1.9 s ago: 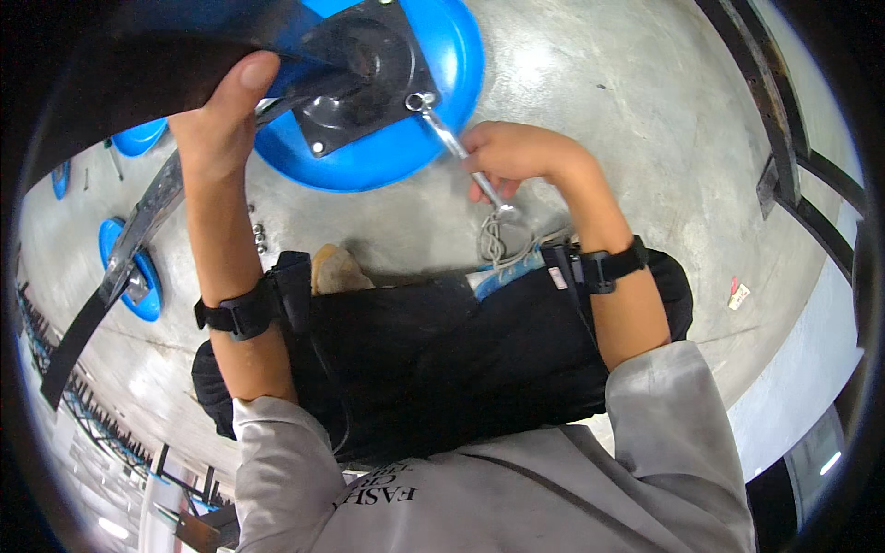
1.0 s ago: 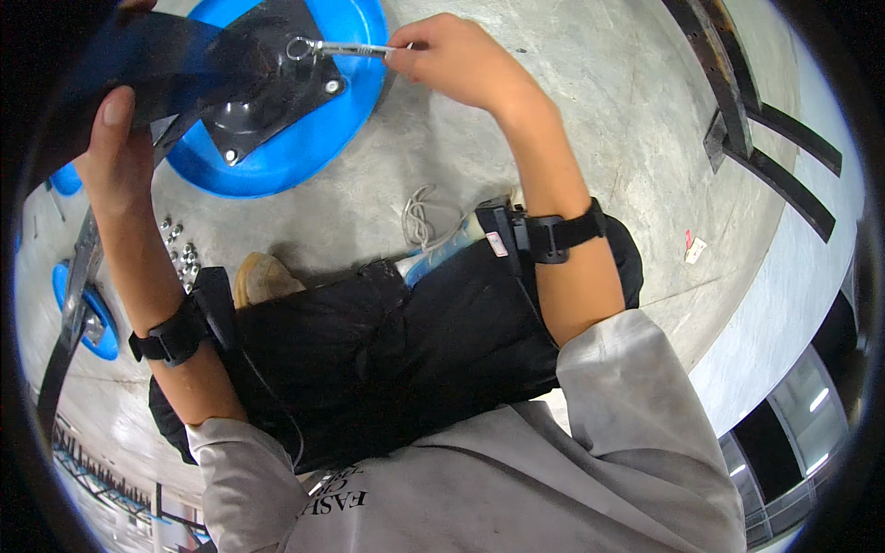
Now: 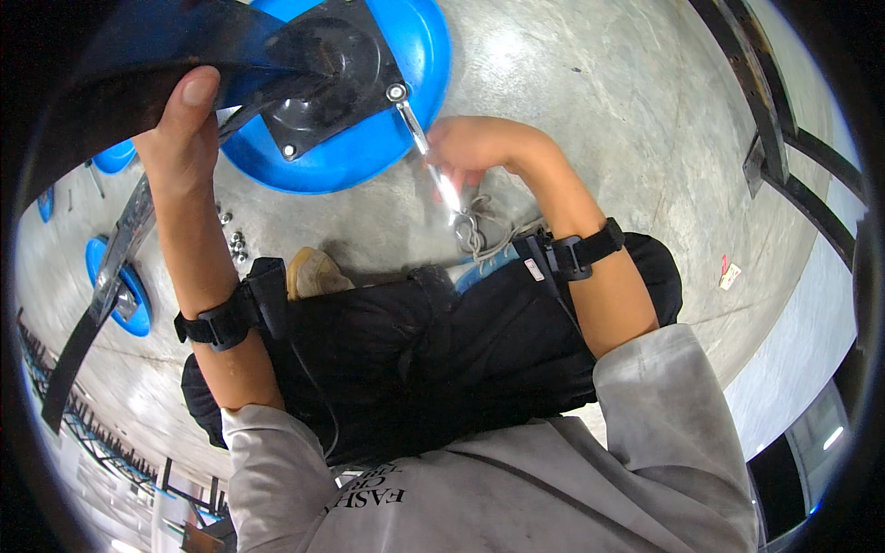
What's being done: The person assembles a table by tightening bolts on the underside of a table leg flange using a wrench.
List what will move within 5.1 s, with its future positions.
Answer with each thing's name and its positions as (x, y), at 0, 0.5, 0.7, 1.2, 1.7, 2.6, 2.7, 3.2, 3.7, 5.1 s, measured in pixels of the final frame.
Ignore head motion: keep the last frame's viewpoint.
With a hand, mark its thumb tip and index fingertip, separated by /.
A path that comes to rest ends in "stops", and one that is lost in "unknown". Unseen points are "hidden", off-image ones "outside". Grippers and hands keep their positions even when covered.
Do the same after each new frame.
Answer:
silver combination wrench: (431, 162) (473, 86) (456, 106) (441, 152) (432, 164) (471, 89) (459, 76) (457, 137) (460, 141) (447, 156)
left hand: (206, 84)/(181, 7) (205, 86)/(179, 9) (203, 84)/(180, 10) (209, 85)/(178, 8) (207, 90)/(177, 7) (210, 89)/(181, 3) (211, 90)/(181, 6) (208, 88)/(179, 9) (218, 88)/(183, 14) (227, 95)/outside
right hand: (430, 164)/(434, 174) (482, 86)/(487, 86) (469, 109)/(469, 108) (450, 162)/(455, 170) (436, 169)/(452, 184) (481, 83)/(496, 88) (473, 80)/(481, 84) (464, 139)/(466, 148) (463, 149)/(466, 156) (456, 161)/(464, 171)

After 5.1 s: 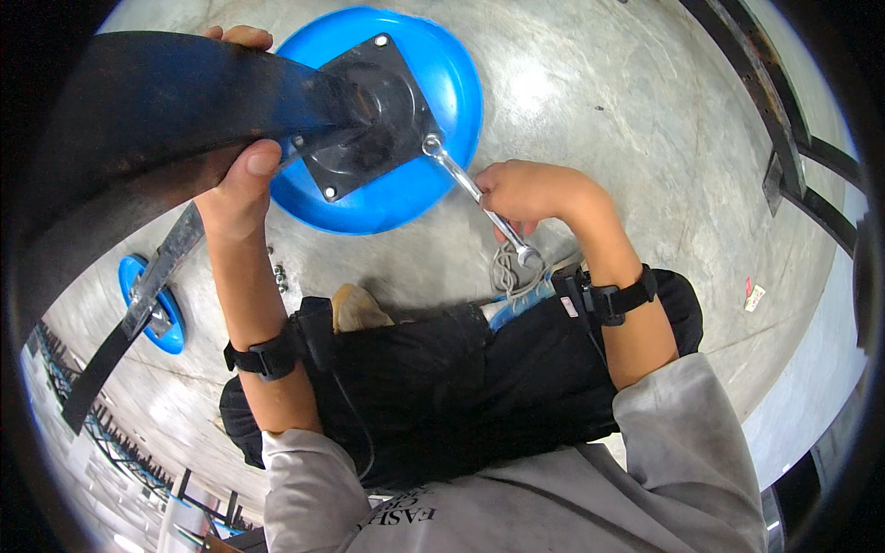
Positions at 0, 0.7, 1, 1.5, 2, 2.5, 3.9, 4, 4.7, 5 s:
silver combination wrench: (480, 198) (485, 180) (504, 134) (503, 126) (505, 123) (479, 108) (506, 122) (498, 116) (479, 193) (470, 190)
left hand: (279, 152)/(216, 35) (278, 158)/(214, 39) (274, 158)/(213, 36) (268, 153)/(210, 35) (275, 151)/(217, 33) (272, 151)/(216, 36) (259, 155)/(213, 35) (258, 154)/(213, 36) (273, 153)/(217, 31) (258, 153)/(211, 39)
right hand: (489, 203)/(496, 212) (491, 189)/(495, 197) (516, 138)/(516, 139) (519, 124)/(514, 126) (503, 132)/(499, 132) (487, 122)/(480, 120) (506, 125)/(513, 124) (497, 119)/(501, 117) (483, 191)/(492, 203) (471, 186)/(482, 199)

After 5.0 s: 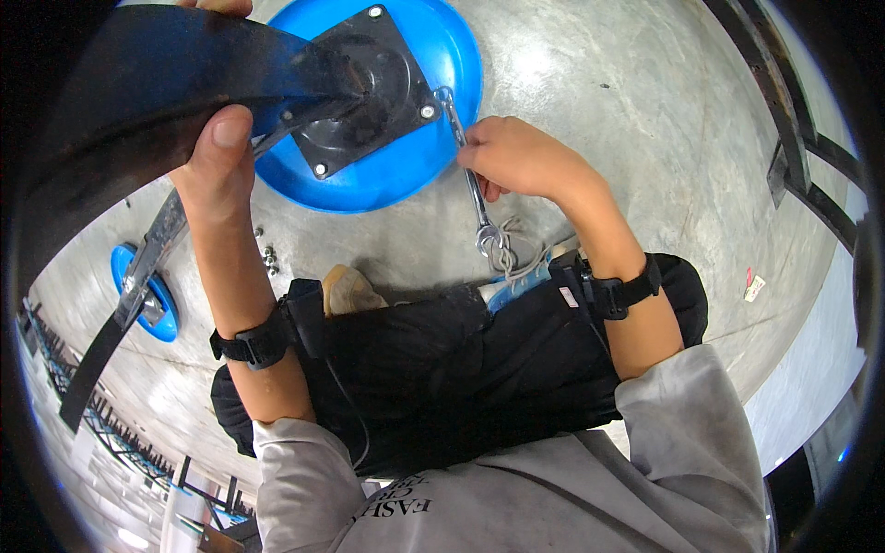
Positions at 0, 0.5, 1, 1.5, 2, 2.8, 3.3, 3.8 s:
silver combination wrench: (469, 166) (459, 182) (444, 186) (456, 181) (447, 183) (501, 117) (497, 116) (464, 179)
right hand: (470, 162)/(481, 175) (455, 173)/(469, 192) (443, 177)/(452, 200) (449, 174)/(464, 196) (440, 178)/(446, 208) (505, 105)/(524, 112) (495, 117)/(497, 123) (463, 178)/(466, 190)

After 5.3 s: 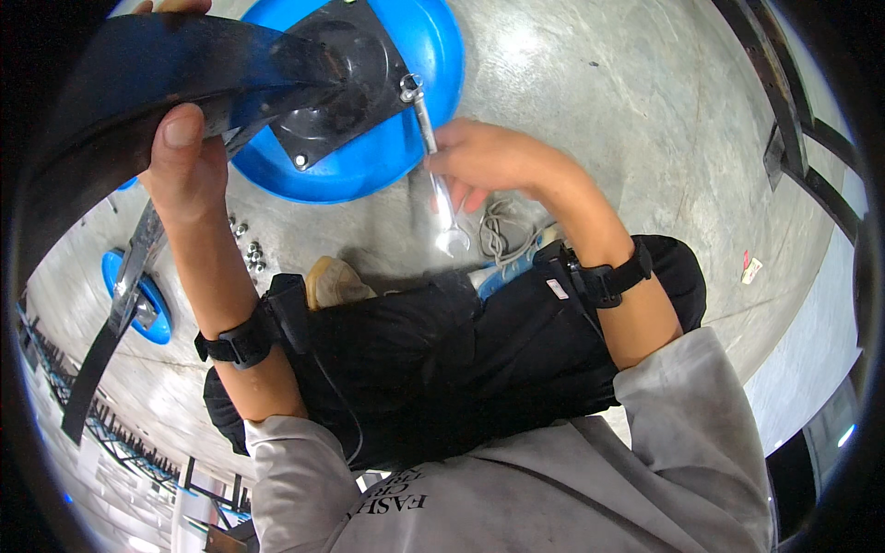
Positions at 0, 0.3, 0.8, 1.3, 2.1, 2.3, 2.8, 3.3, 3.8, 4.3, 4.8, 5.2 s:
silver combination wrench: (434, 165) (429, 177) (431, 169) (456, 160) (419, 171) (426, 169) (451, 163) (483, 63) (437, 166) (437, 170) (430, 171) (417, 172)
left hand: (198, 121)/(165, 14) (199, 118)/(164, 12) (194, 124)/(159, 14) (187, 112)/(153, 32) (186, 121)/(154, 18) (189, 121)/(157, 15) unknown
right hand: (430, 166)/(438, 174) (423, 179)/(430, 185) (421, 168)/(426, 187) (440, 160)/(446, 178) (421, 164)/(424, 172) (415, 170)/(418, 180) (440, 165)/(451, 177) (498, 66)/(499, 72) (439, 167)/(451, 173) (438, 174)/(444, 183) (423, 170)/(430, 188) (414, 169)/(414, 192)

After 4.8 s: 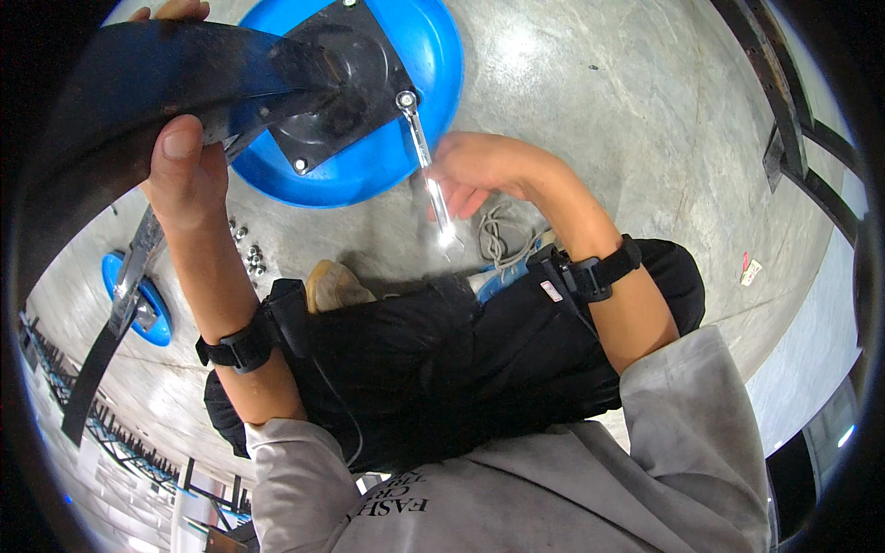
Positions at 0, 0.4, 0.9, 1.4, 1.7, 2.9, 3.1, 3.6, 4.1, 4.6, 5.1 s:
silver combination wrench: (429, 174) (416, 175) (415, 174) (476, 137) (487, 73) (433, 171) (446, 169) (459, 71) (445, 156) (431, 171) (409, 177)
right hand: (422, 173)/(429, 190) (413, 172)/(413, 195) (412, 173)/(422, 191) (471, 147)/(475, 157) (488, 82)/(487, 80) (434, 167)/(429, 182) (448, 161)/(447, 175) (468, 83)/(472, 92) (447, 149)/(451, 167) (426, 169)/(430, 185) (406, 171)/(404, 193)

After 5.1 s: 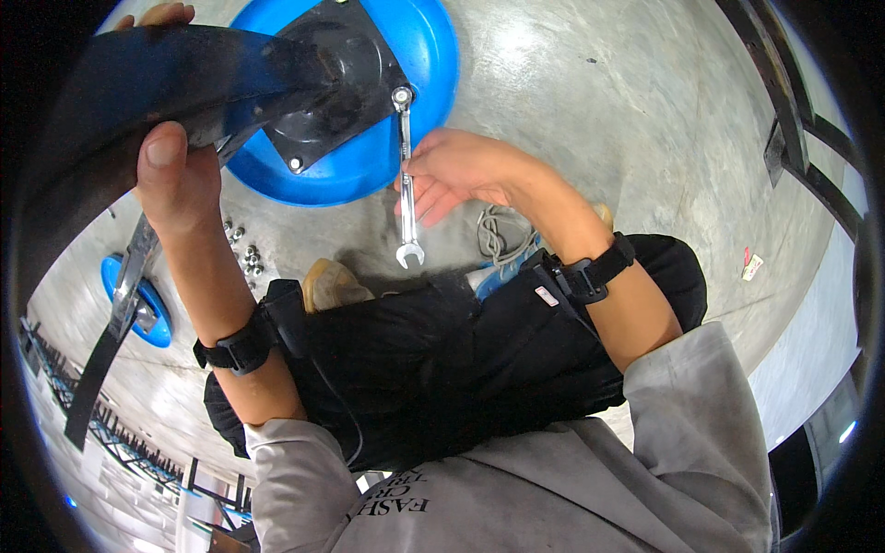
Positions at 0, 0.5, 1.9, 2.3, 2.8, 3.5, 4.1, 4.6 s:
silver combination wrench: (407, 174) (482, 88) (422, 172) (406, 174) (445, 165) (470, 49) (605, 31) outside
right hand: (403, 168)/(401, 190) (483, 93)/(494, 93) (413, 167)/(428, 183) (404, 170)/(404, 188) (434, 159)/(439, 176) (439, 68)/(459, 68) (590, 23)/(576, 35) outside

